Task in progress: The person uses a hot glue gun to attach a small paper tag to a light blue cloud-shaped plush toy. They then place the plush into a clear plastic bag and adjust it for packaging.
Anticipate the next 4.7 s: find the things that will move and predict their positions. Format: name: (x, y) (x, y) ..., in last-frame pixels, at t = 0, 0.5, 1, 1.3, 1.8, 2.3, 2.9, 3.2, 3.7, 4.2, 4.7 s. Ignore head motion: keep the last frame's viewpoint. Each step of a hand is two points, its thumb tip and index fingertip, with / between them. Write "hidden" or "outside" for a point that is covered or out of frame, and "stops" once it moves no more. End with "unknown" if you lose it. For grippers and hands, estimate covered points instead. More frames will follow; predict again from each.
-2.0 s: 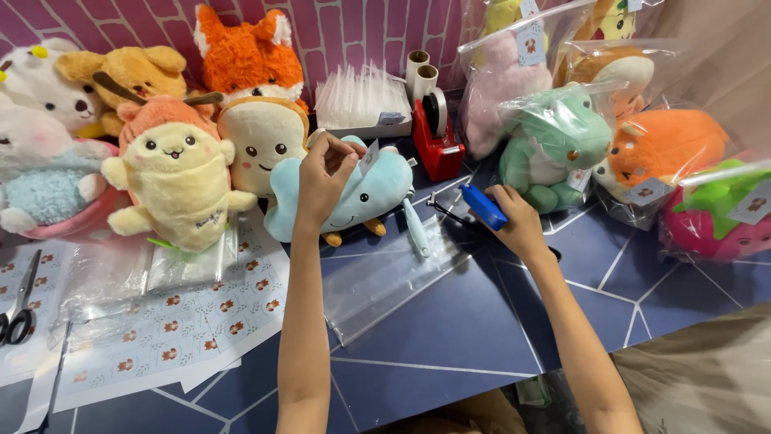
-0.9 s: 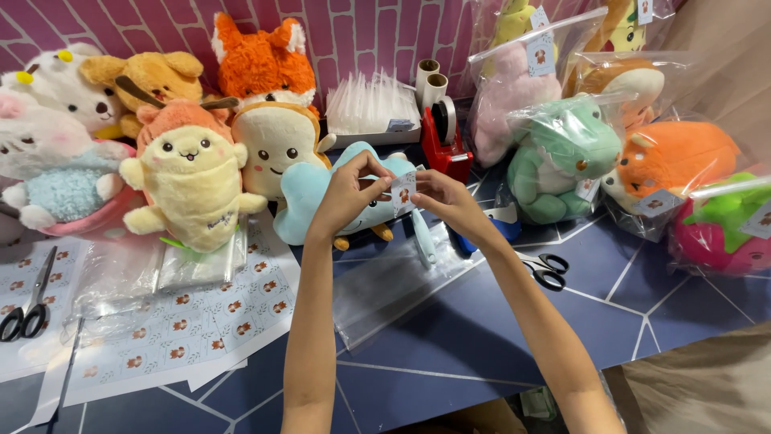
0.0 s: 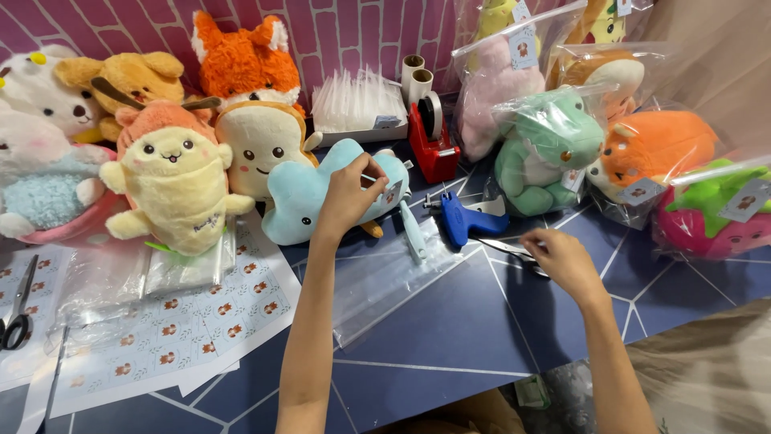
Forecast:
small paper tag: (392, 189) (383, 187) (417, 186) (419, 188) (420, 190) (424, 204) (427, 219) (427, 219) (424, 218) (426, 212) (402, 186)
black-handled scissors: (518, 252) (542, 267) (490, 256) (465, 240) (450, 230) (449, 232) (479, 241) (510, 231) (552, 246) stops
left hand: (385, 180)/(382, 179) (376, 175)/(372, 180) (411, 185)/(410, 186) (415, 186)/(413, 186) (419, 189)/(418, 189) (424, 202)/(424, 201) (398, 211)/(403, 209) (398, 216)/(403, 217) (431, 225)/(409, 223) (426, 218)/(417, 219) (394, 187)/(398, 185)
right hand: (524, 246)/(521, 241) (565, 282)/(573, 278) (509, 275)/(488, 295) (469, 249)/(461, 274) (455, 242)/(456, 264) (448, 242)/(452, 266) (466, 249)/(476, 261) (507, 246)/(513, 247) (562, 268)/(578, 264) (556, 251)/(568, 240) (471, 235)/(467, 198)

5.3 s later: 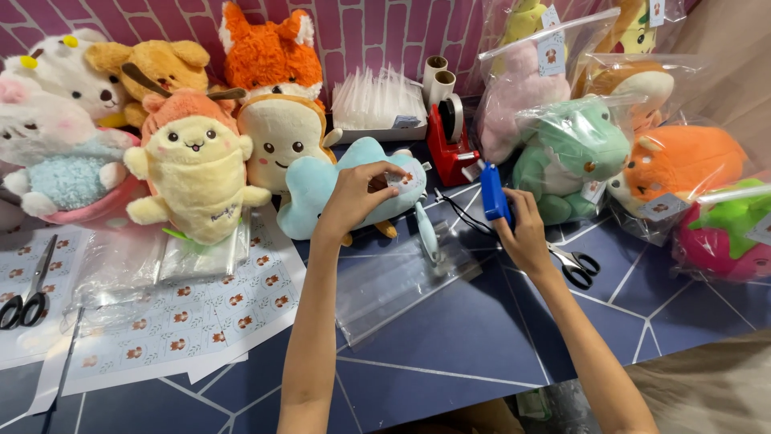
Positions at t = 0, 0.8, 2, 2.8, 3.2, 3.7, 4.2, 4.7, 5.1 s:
light blue cloud plush: (348, 193) (348, 193) (348, 193) (348, 193) (348, 193) (352, 196) (355, 203) (352, 213) (349, 214)
small paper tag: (404, 180) (423, 201) (429, 183) (438, 192) (439, 196) (452, 190) (445, 191) (431, 197) (425, 203)
blue tagging gun: (495, 198) (484, 192) (468, 222) (467, 220) (468, 219) (479, 210) (472, 219) (454, 223) (447, 227)
left hand: (399, 191)/(406, 173) (414, 194)/(430, 170) (425, 171)/(421, 167) (440, 193)/(445, 187) (435, 201)/(440, 182) (398, 171)/(381, 127) (401, 185)/(393, 170) (411, 193)/(402, 177) (404, 190)/(401, 182)
right hand: (493, 211)/(501, 190) (426, 195)/(439, 188) (448, 211)/(450, 209) (444, 212)/(445, 212) (446, 212)/(447, 212) (455, 203)/(456, 205) (448, 212)/(448, 212) (441, 221)/(446, 208) (435, 227)/(438, 210)

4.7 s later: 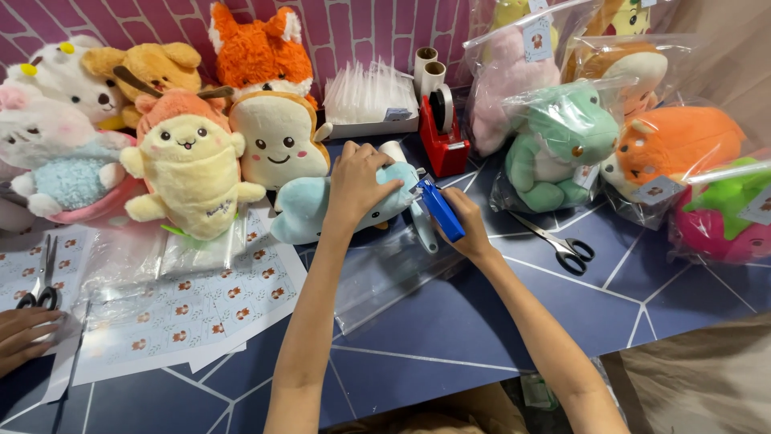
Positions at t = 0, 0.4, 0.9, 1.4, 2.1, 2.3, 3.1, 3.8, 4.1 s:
small paper tag: (418, 186) (414, 192) (408, 189) (407, 186) (402, 178) stops
blue tagging gun: (441, 211) (435, 215) (430, 212) (428, 211) (422, 205) stops

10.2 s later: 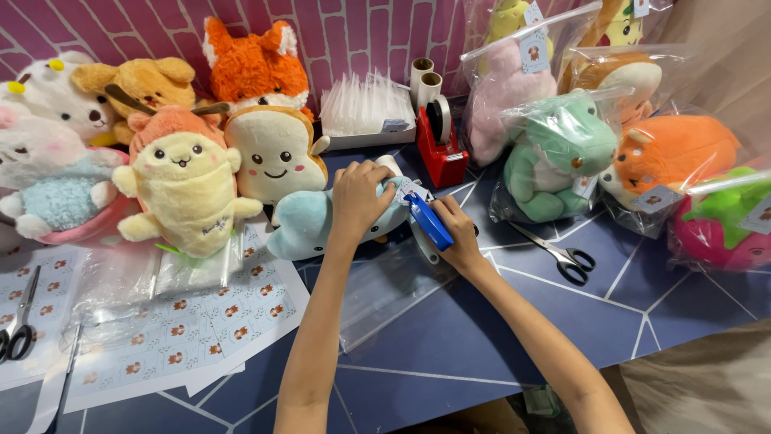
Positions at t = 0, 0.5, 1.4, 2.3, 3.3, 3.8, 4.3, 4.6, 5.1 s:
small paper tag: (411, 193) (411, 193) (408, 198) (403, 190) (399, 186) (388, 173) (392, 189) stops
blue tagging gun: (429, 222) (430, 222) (449, 229) (509, 204) (478, 230) stops
left hand: (392, 185)/(394, 179) (392, 188)/(390, 183) (390, 184)/(384, 184) (368, 166)/(374, 158) (305, 177)/(300, 160) (288, 203)/(260, 179) (292, 208)/(272, 192) (294, 198)/(273, 180) (292, 203)/(273, 182)
right hand: (421, 222)/(428, 211) (419, 223)/(427, 211) (437, 222)/(443, 219) (490, 203)/(491, 199) (479, 214)/(495, 202) (383, 179)/(392, 162) (397, 170)/(388, 161) (395, 182)/(393, 165) (384, 202)/(397, 162)

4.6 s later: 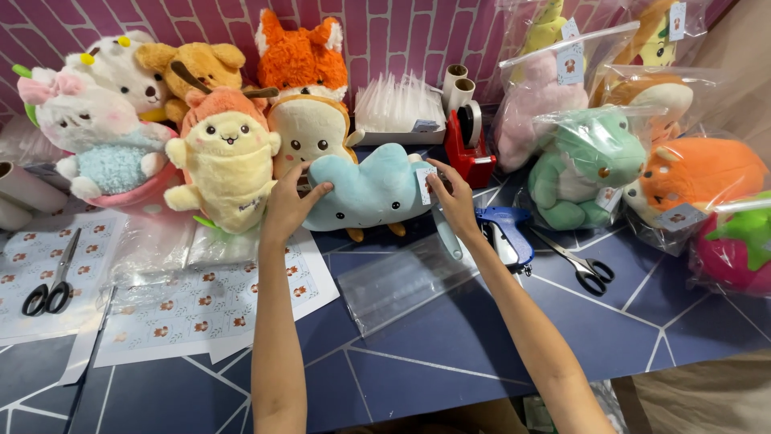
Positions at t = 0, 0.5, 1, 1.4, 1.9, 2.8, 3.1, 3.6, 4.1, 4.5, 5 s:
lint roller with light blue handle: (440, 219) (440, 219) (442, 219) (442, 216) (442, 215) (459, 190) stops
left hand: (335, 179)/(314, 163) (332, 184)/(313, 165) (336, 216)/(310, 163) (329, 217)/(319, 187) (329, 216)/(319, 192) (326, 206)/(318, 184) (330, 206)/(325, 181) (335, 205)/(319, 175) stops
right hand: (428, 175)/(427, 160) (416, 194)/(431, 157) (438, 234)/(454, 231) (442, 230)/(453, 227) (443, 227)/(453, 227) (461, 207)/(469, 207) (459, 205)/(470, 200) (427, 226)/(429, 224) (414, 232)/(416, 232) (413, 232)/(417, 228) (483, 191)/(487, 191)

